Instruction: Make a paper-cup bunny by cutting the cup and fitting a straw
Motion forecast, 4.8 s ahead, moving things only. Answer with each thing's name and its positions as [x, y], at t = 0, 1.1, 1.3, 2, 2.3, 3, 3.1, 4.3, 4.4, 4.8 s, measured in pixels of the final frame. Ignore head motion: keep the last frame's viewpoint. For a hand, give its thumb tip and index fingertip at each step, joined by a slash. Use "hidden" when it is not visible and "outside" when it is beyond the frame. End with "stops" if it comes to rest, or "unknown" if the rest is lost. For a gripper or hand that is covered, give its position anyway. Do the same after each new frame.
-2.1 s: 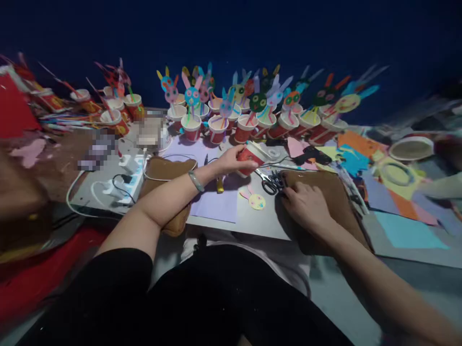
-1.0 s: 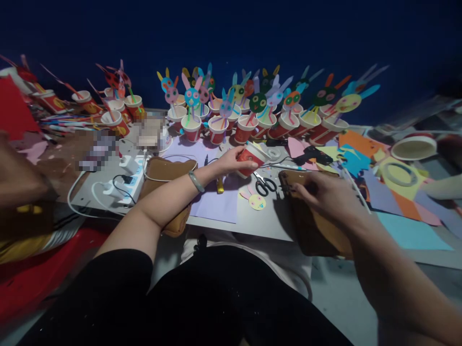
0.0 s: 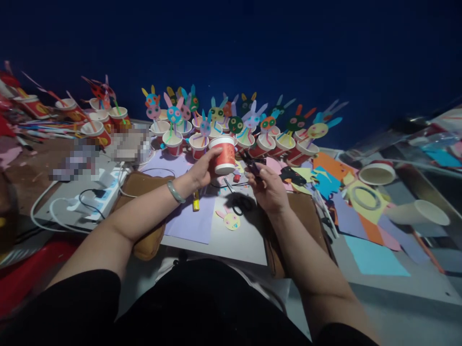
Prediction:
red paper cup: [224, 156] [238, 164] [238, 167] [232, 164] [225, 156] [228, 160] stops
small black scissors: [250, 164] [244, 186] [245, 186] [245, 183] [237, 181] stops
left hand: [224, 148]/[227, 150] [243, 175]/[243, 171] [242, 178]/[243, 171] [241, 162]/[237, 167] [222, 141]/[234, 163] [222, 145]/[235, 165] stops
right hand: [258, 168]/[253, 165] [237, 188]/[243, 186] [237, 188]/[244, 186] [234, 185]/[243, 187] [241, 184]/[235, 191] [230, 182]/[231, 192] [230, 182]/[233, 192] [232, 177]/[234, 189] stops

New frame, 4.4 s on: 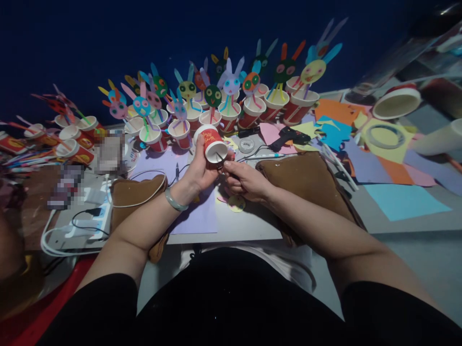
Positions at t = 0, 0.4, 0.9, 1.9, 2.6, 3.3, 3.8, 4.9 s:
left hand: [203, 127]/[221, 147] [202, 127]/[222, 145] [204, 128]/[221, 147] [214, 131]/[220, 146] [214, 134]/[221, 146] stops
right hand: [220, 160]/[228, 172] [221, 162]/[230, 172] [220, 161]/[232, 172] [222, 158]/[233, 171] stops

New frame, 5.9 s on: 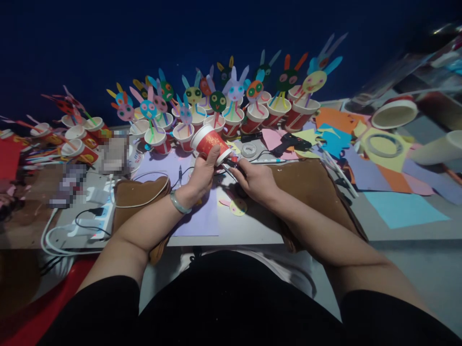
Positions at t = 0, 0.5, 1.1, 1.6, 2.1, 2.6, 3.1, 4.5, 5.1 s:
left hand: [220, 139]/[224, 152] [220, 141]/[225, 152] [219, 143]/[224, 152] [221, 138]/[226, 153] [223, 138]/[225, 153] [220, 139]/[225, 152] [221, 139]/[225, 152] [207, 135]/[228, 152] [210, 135]/[228, 154]

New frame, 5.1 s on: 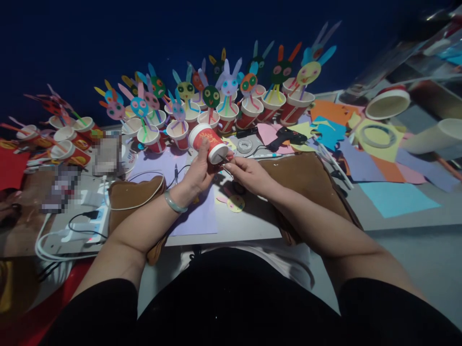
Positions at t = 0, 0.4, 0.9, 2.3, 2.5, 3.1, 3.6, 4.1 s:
left hand: [204, 131]/[223, 149] [211, 133]/[221, 147] [213, 134]/[219, 148] [200, 131]/[223, 145] [200, 131]/[224, 147] [208, 134]/[222, 147] [217, 139]/[222, 146] [218, 140]/[222, 148]
right hand: [222, 164]/[235, 174] [225, 164]/[232, 169] [225, 165]/[234, 169] [223, 172]/[226, 172] [225, 168]/[226, 173] [225, 165]/[232, 173] stops

